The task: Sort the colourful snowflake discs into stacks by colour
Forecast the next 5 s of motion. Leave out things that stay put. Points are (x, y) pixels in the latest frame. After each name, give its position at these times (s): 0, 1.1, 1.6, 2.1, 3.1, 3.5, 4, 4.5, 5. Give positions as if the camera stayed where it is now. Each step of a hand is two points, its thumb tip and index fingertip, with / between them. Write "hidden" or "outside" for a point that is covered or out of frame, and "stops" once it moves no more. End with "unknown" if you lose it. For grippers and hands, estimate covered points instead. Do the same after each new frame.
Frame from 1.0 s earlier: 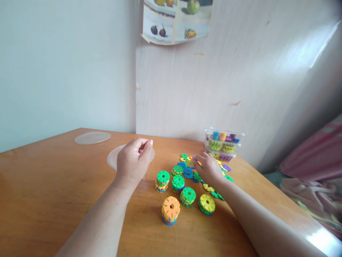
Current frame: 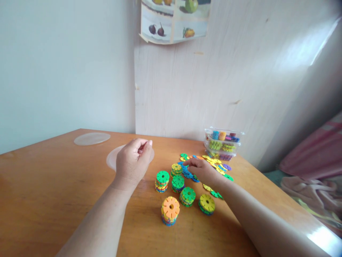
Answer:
green snowflake disc: hidden (196, 175) (190, 190) (187, 193) (187, 193) (187, 193) hidden hidden hidden
green snowflake disc: hidden hidden hidden (206, 175) (207, 201) stops
light green snowflake disc: hidden hidden hidden (197, 176) (197, 176) (196, 175) (191, 191) (189, 193) (189, 193)
blue snowflake disc: hidden hidden hidden hidden hidden hidden hidden (195, 179) (189, 173)
right hand: (189, 170)/(183, 168) (200, 178)/(195, 174) (194, 186)/(200, 189) (204, 180)/(202, 173) (206, 187)/(203, 189) (199, 181)/(197, 177) (193, 184)/(200, 187) (193, 184)/(195, 180) (192, 169)/(194, 175)

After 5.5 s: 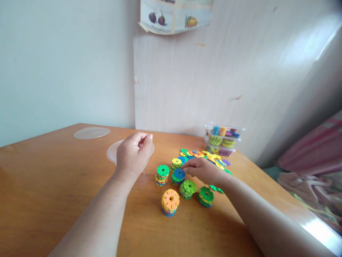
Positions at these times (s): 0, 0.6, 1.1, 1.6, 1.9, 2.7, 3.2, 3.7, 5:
blue snowflake disc: hidden (188, 161) (189, 160) (179, 160) stops
left hand: (151, 138)/(150, 142) (151, 138)/(150, 143) (150, 138)/(149, 143) (151, 138)/(150, 144) (150, 138)/(150, 143) (150, 137)/(149, 144) (149, 137)/(148, 143) (152, 140)/(150, 143) (132, 181)/(127, 190)
right hand: (185, 172)/(182, 173) (189, 169)/(189, 163) (191, 160)/(195, 167) (183, 157)/(187, 164) (184, 160)/(183, 162) (180, 171)/(175, 160) (208, 176)/(208, 177) (229, 200)/(231, 204) (229, 183)/(231, 183)

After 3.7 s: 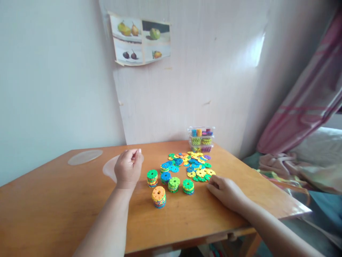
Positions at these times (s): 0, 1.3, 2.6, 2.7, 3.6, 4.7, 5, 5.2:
yellow snowflake disc: (211, 172) (213, 174) (226, 175) (224, 177) (207, 189) hidden hidden hidden
green snowflake disc: (208, 177) (208, 177) (208, 177) (208, 177) (212, 178) (204, 198) (184, 205) (176, 202)
left hand: (139, 152)/(139, 155) (128, 190)/(125, 200) stops
right hand: (210, 187)/(212, 190) (211, 174)/(213, 174) (227, 170)/(231, 179) (226, 172)/(229, 182) (212, 182)/(215, 180) (206, 206)/(211, 202) (185, 213)/(187, 208) (177, 209)/(180, 209)

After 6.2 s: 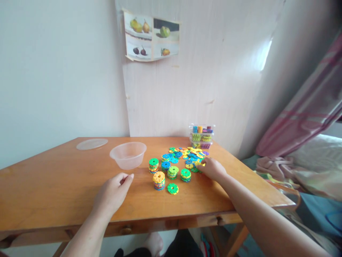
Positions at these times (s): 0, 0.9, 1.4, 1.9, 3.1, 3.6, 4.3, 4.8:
yellow snowflake disc: (198, 163) (174, 189) (174, 189) (174, 189) hidden hidden hidden hidden
blue snowflake disc: hidden (190, 161) (190, 161) (189, 157) (175, 188) (175, 188) hidden hidden
yellow snowflake disc: hidden (190, 166) (190, 166) (190, 166) (191, 164) (181, 179) (176, 190) (176, 190)
right hand: (198, 166)/(201, 166) (203, 167)/(202, 166) (189, 164)/(190, 162) (187, 161)/(190, 160) (189, 168)/(193, 166) (181, 182)/(182, 176) (199, 170)/(202, 168) (202, 170)/(206, 170)

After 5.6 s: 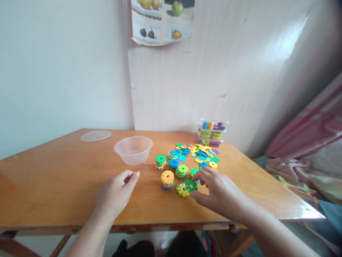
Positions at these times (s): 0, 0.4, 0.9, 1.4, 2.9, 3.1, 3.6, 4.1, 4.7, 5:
green snowflake disc: (191, 186) (183, 187) (183, 187) (183, 187) hidden hidden hidden hidden hidden hidden
orange snowflake disc: hidden (213, 171) (212, 170) (213, 174) (183, 187) (183, 187) (183, 187) (183, 187) hidden hidden
blue snowflake disc: hidden (203, 164) (203, 164) (203, 164) (203, 164) (203, 164) (202, 163) (196, 176) (184, 186) (184, 186)
right hand: (193, 191)/(195, 184) (215, 167)/(216, 168) (214, 172)/(217, 173) (217, 176)/(220, 173) (214, 171)/(213, 169) (210, 170)/(212, 171) (201, 164)/(209, 168) (203, 173)/(208, 180) (206, 171)/(207, 174) (206, 169)/(209, 169)

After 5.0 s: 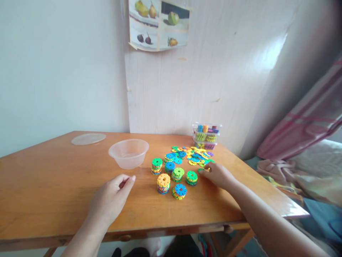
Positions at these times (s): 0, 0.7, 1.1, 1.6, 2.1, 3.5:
green snowflake disc: (202, 171) (188, 187) (182, 187) (180, 188) stops
left hand: (133, 179)/(130, 187) (133, 180)/(131, 187) (133, 180)/(131, 187) (133, 173)/(131, 181) (139, 126)/(141, 130) (149, 137)/(148, 140)
right hand: (201, 171)/(205, 171) (192, 181)/(196, 188) (188, 186)/(191, 189) (187, 191)/(188, 195) (190, 159)/(189, 158) (173, 156)/(170, 151)

